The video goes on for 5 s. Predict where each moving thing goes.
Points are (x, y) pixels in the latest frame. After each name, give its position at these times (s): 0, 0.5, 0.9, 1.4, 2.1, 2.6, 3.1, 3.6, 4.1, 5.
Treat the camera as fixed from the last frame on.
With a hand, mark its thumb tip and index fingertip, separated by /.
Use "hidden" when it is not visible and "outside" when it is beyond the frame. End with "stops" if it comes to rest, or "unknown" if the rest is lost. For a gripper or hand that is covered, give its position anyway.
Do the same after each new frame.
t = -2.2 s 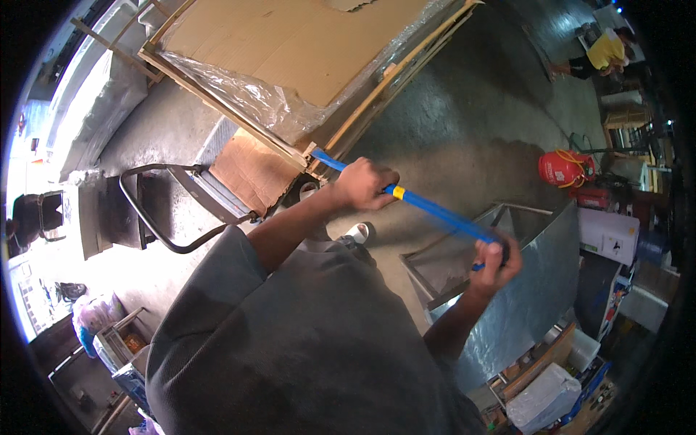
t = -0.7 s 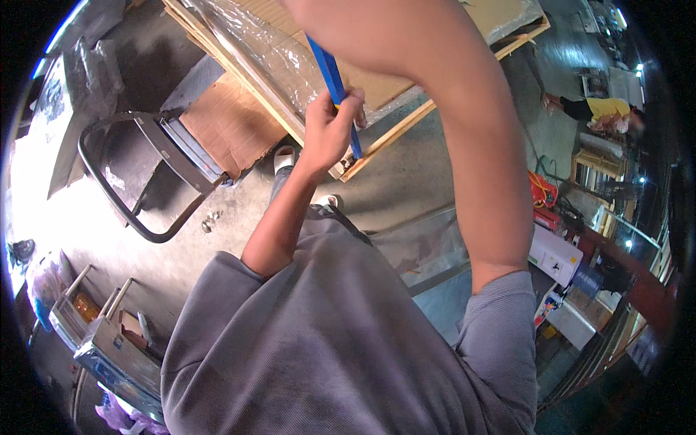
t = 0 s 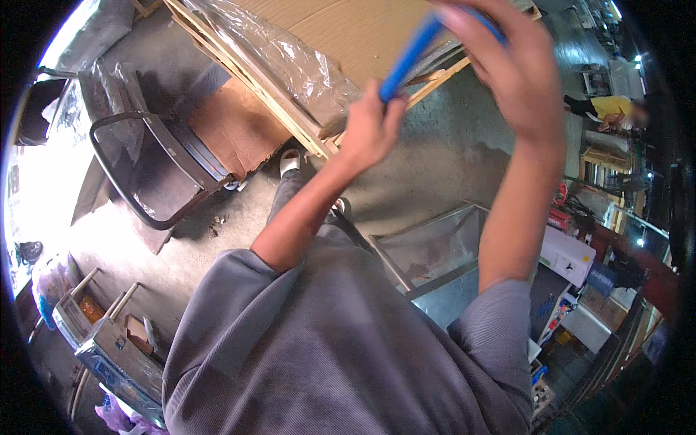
blue crowbar: (402, 67) (445, 163) (400, 67) (411, 103) (426, 181) (357, 113) (369, 120) (465, 214) (507, 285) (546, 185)
left hand: (401, 99)/(388, 98) (427, 149)/(412, 148) (399, 83)/(394, 85) (410, 120)/(399, 114) (412, 151)/(398, 161) (372, 112)/(371, 127) (381, 120)/(372, 115) (459, 204)/(450, 200) (496, 270)/(494, 269) (544, 181)/(541, 175)
right hand: (456, 14)/(444, 9) (510, 207)/(512, 178) unknown

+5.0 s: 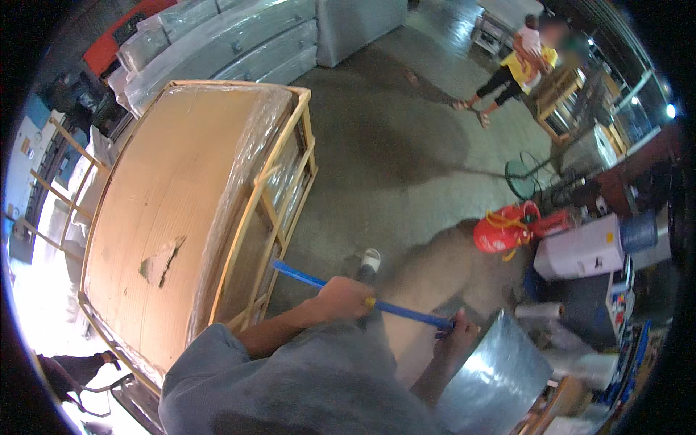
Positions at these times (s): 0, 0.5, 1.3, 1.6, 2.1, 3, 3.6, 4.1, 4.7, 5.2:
blue crowbar: (383, 307) (411, 107) (349, 38) (349, 37) (333, 31) (325, 44) (322, 41) (316, 41) (300, 46) (261, 53)
left hand: (367, 308)/(365, 297) (397, 119)/(395, 118) (346, 49)/(344, 52) (345, 48)/(343, 51) (335, 39)/(332, 42) (324, 52)/(324, 60) (317, 48)/(317, 57) (316, 50)/(316, 58) (303, 57)/(305, 63) (274, 63)/(275, 66)
right hand: (462, 309)/(451, 321) (463, 65)/(464, 63) outside outside/(360, 1) outside outside outside outside outside (214, 17)/(210, 23)

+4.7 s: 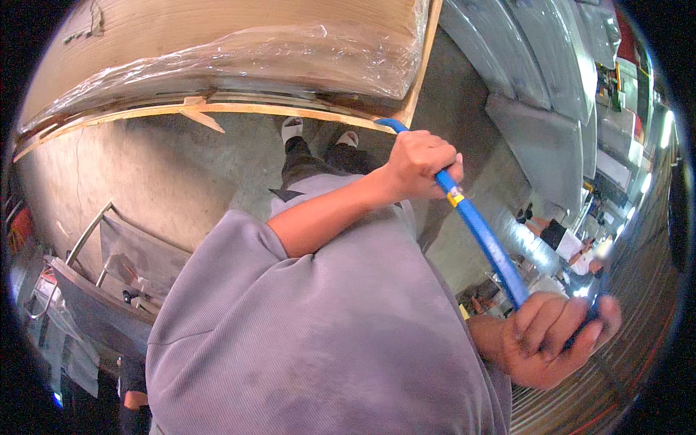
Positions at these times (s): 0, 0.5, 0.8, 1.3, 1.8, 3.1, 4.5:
blue crowbar: (462, 207) (486, 69) (490, 169) (442, 239) (457, 259) (388, 270) (416, 264)
left hand: (457, 161)/(438, 166) (462, 82)/(456, 82) (465, 129)/(446, 135) (438, 198)/(425, 201) (449, 227)/(442, 216) (392, 238)/(390, 220) (403, 234)/(408, 223)

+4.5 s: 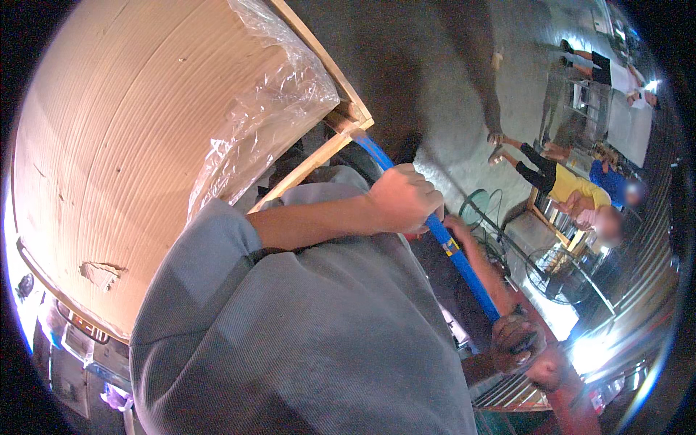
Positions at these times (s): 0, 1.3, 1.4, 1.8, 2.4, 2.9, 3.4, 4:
blue crowbar: (450, 248) (482, 171) (482, 180) (463, 225) (439, 223) (464, 221) (471, 219) (509, 117)
left hand: (430, 220)/(428, 211) (436, 149)/(433, 145) (434, 154)/(432, 150) (428, 184)/(426, 181) (413, 186)/(413, 185) (436, 181)/(438, 180) (438, 175)/(440, 172) (452, 114)/(447, 106)

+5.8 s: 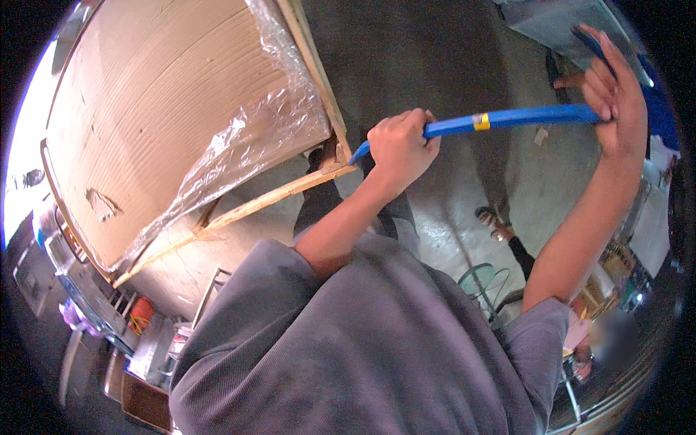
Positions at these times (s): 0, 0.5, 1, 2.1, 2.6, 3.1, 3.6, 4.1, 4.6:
blue crowbar: (484, 122) (475, 211) (458, 249) (433, 259) (482, 195) (489, 160) (436, 251) (487, 131) (498, 143)
left hand: (435, 127)/(424, 127) (430, 183)/(430, 178) (426, 195)/(412, 202) (415, 214)/(410, 214) (432, 167)/(428, 167) (439, 152)/(431, 149) (403, 215)/(410, 209) (435, 135)/(426, 132) (442, 144)/(432, 138)
right hand: (606, 40)/(583, 28) (573, 234)/(571, 217) (554, 319)/(558, 298) (506, 319)/(507, 307) (631, 209)/(621, 181) (624, 139)/(607, 115) (508, 298)/(508, 286) (620, 60)/(601, 44) (632, 109)/(616, 85)

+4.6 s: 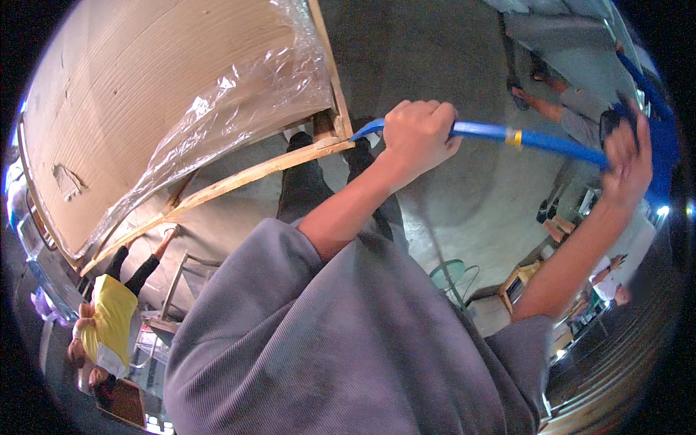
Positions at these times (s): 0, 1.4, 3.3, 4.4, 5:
blue crowbar: (513, 137) (506, 81) (472, 194) (496, 110) (473, 195)
left hand: (453, 131)/(445, 124) (435, 106)/(426, 100) (430, 166)/(425, 165) (432, 114)/(425, 115) (426, 166)/(422, 162)

